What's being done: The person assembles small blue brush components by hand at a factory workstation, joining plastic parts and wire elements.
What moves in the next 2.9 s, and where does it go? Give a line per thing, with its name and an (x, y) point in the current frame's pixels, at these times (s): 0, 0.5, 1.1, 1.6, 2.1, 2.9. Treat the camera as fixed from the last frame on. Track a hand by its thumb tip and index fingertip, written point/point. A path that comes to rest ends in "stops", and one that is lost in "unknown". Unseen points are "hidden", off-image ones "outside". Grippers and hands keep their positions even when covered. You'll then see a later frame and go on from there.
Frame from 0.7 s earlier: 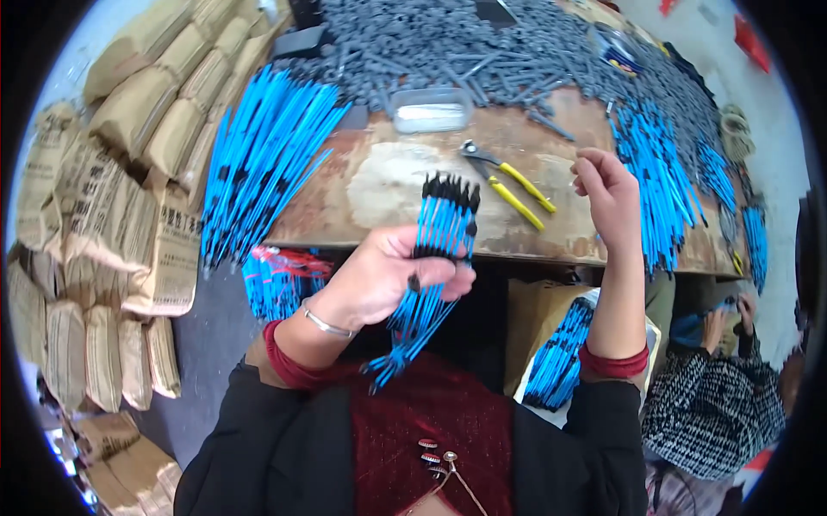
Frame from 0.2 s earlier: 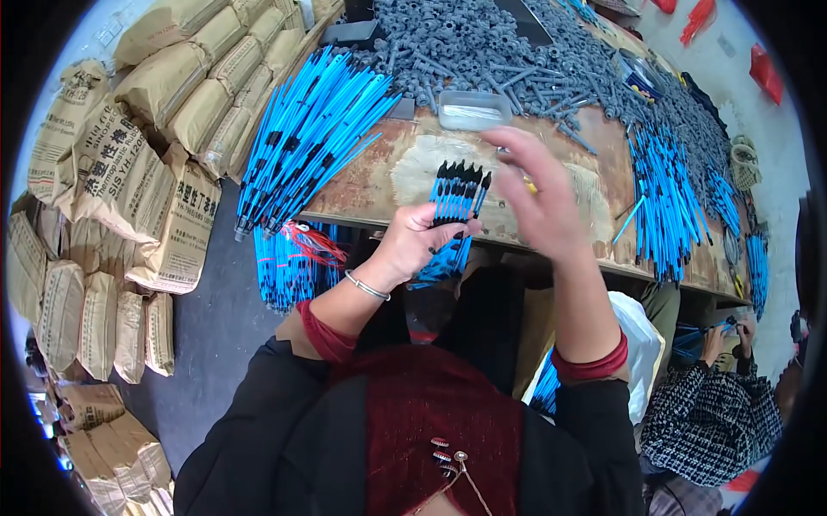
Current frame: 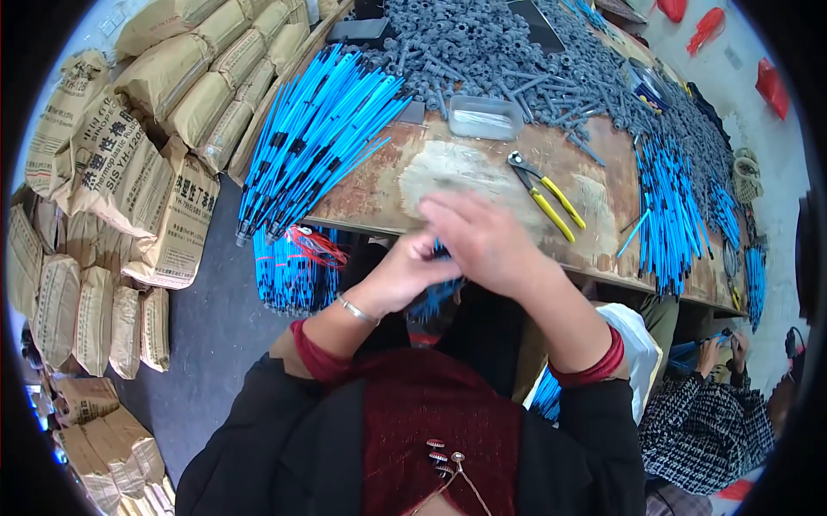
bundle of blue ribs with black tips: (435, 277) (440, 231) (444, 241) (450, 238) (449, 232) (450, 231)
thin metal wire: hidden hidden (496, 122) (487, 161) (474, 212) (483, 214)
left hand: (457, 256)/(468, 245) (448, 235)/(460, 228) (453, 238)/(461, 227) (456, 236)/(468, 228) stops
right hand: (440, 236)/(424, 205) (492, 111)/(490, 108) (508, 113)/(502, 119) (427, 315)/(428, 317) (513, 238)/(501, 223) (520, 245)/(502, 214)

